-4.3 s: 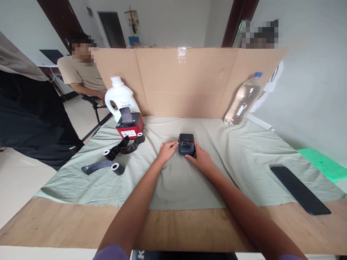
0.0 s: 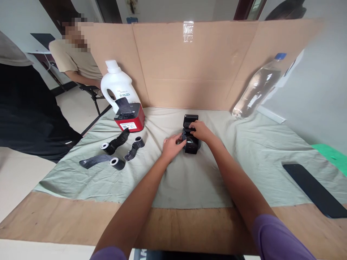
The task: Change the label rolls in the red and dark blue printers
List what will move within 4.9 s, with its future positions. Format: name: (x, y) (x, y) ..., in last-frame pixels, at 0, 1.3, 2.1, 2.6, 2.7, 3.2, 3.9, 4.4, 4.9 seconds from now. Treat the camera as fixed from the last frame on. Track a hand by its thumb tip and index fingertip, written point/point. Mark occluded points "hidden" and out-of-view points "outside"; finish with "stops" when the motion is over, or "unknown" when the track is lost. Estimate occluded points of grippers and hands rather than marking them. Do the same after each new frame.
dark blue label printer: (190, 137) (190, 142) (190, 140) (191, 140) (190, 139) (193, 138) (250, 130) (255, 130) hidden
left hand: (185, 140)/(184, 134) (186, 150)/(193, 150) (184, 148)/(191, 142) (188, 149)/(183, 133) (187, 151)/(183, 132) (194, 150)/(189, 132) (251, 139)/(243, 125) (255, 139)/(247, 124) (239, 147)/(238, 137)
right hand: (192, 132)/(189, 129) (192, 133)/(192, 127) (191, 134)/(195, 127) (193, 130)/(193, 132) (195, 128)/(193, 134) (206, 133)/(199, 131) (270, 125)/(258, 127) (271, 124)/(260, 130) unknown

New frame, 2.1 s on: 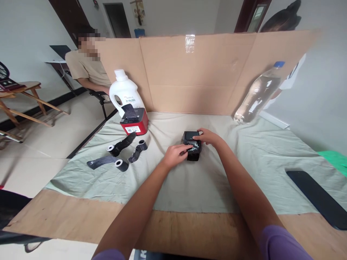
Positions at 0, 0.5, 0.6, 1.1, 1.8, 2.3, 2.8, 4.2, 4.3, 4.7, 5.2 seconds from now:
dark blue label printer: (191, 144) (192, 144) (192, 144) (194, 143) (251, 136) (256, 136) hidden (257, 136) stops
red label printer: (134, 122) (134, 122) (134, 122) (134, 122) (134, 122) (134, 122) (134, 122) (167, 116) (182, 123) (194, 138) (193, 138)
left hand: (185, 152)/(192, 146) (189, 153)/(184, 137) (189, 155)/(185, 137) (195, 154)/(190, 137) (253, 145)/(245, 130) (257, 145)/(248, 130) (240, 152)/(239, 142) (158, 119)/(157, 111) (174, 128)/(170, 116) (188, 147)/(182, 133) (188, 152)/(179, 135)
right hand: (192, 139)/(196, 132) (194, 135)/(195, 136) (196, 132)/(195, 138) (207, 138)/(200, 136) (272, 130)/(260, 133) (272, 130)/(262, 135) unknown

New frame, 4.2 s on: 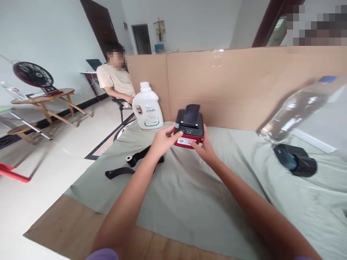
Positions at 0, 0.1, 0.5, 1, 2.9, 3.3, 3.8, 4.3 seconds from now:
red label printer: (189, 130) (206, 139) (217, 156) (216, 156) (216, 158) (216, 158) (220, 159) (220, 156)
left hand: (181, 133)/(179, 124) (199, 145)/(193, 131) (213, 168)/(205, 150) (212, 174)/(201, 151) (209, 157)/(211, 141) (208, 152)/(207, 141) (216, 155)/(219, 152) (215, 162)/(216, 161)
right hand: (190, 141)/(202, 122) (207, 150)/(218, 130) (221, 172)/(234, 151) (222, 171)/(235, 151) (222, 173)/(232, 152) (223, 172)/(235, 150) (227, 168)/(237, 147) (234, 155)/(225, 148)

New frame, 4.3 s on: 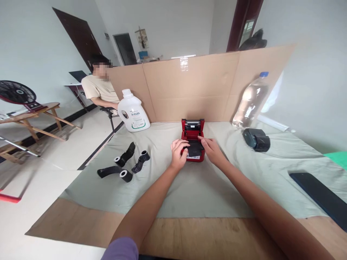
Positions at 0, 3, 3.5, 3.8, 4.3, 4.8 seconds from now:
black label roll: (145, 155) (151, 150) (189, 135) (191, 135) (193, 136) hidden
right hand: (202, 139)/(198, 136) (149, 150)/(149, 152) (191, 124)/(195, 139) (194, 138)/(192, 137) (197, 135)/(194, 135) (194, 139)/(192, 139)

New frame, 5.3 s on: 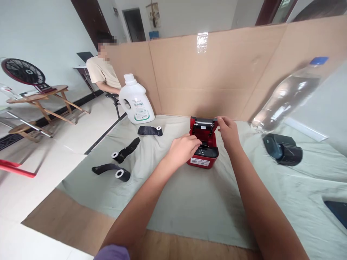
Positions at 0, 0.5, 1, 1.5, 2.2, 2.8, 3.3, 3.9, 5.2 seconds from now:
red label printer: (203, 147) (202, 148) (201, 148) (202, 148) (201, 148) (201, 148) (202, 148) (200, 147) (138, 124)
black label roll: (159, 131) (159, 131) (159, 131) (159, 131) (159, 131) (159, 131) (158, 131) (152, 150) (154, 155)
left hand: (198, 144)/(201, 148) (198, 140)/(202, 141) (190, 141)/(191, 133) (190, 142)/(191, 134) (191, 142)/(191, 135) (190, 144)/(191, 135) (162, 131)/(158, 123) (156, 153)/(154, 148) (128, 122)/(133, 121)
right hand: (217, 119)/(213, 120) (216, 143)/(217, 131) (216, 144)/(214, 132) (215, 144)/(213, 132) (215, 145)/(212, 133) (215, 146)/(212, 132) (220, 142)/(213, 133) (219, 143)/(214, 135) (137, 132)/(145, 115)

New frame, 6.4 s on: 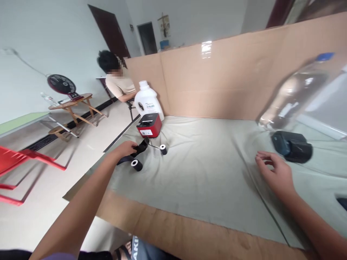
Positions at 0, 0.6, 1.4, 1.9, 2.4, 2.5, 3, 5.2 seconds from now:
dark blue label printer: (290, 146) (284, 145) (206, 148) (210, 151) (210, 151) (210, 151) (210, 152) (213, 148)
left hand: (134, 152)/(136, 151) (214, 196)/(220, 180) (214, 206)/(217, 184) (210, 196)/(214, 186) (196, 150)/(199, 139) (195, 151)/(199, 141) (191, 153)/(200, 144) (201, 149)/(198, 144)
right hand: (256, 158)/(255, 154) (279, 146)/(308, 139) (199, 152)/(211, 135) (205, 141)/(214, 134) (218, 141)/(219, 137) (219, 142)/(221, 137) (220, 142)/(220, 138) (212, 142)/(211, 140)

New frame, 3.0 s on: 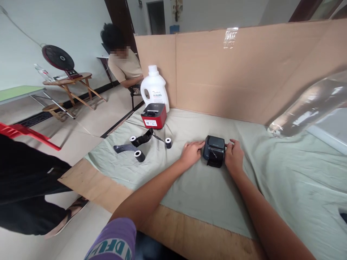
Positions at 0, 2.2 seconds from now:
left hand: (198, 150)/(208, 143) (209, 148)/(206, 142)
right hand: (230, 143)/(229, 139) (220, 142)/(219, 140)

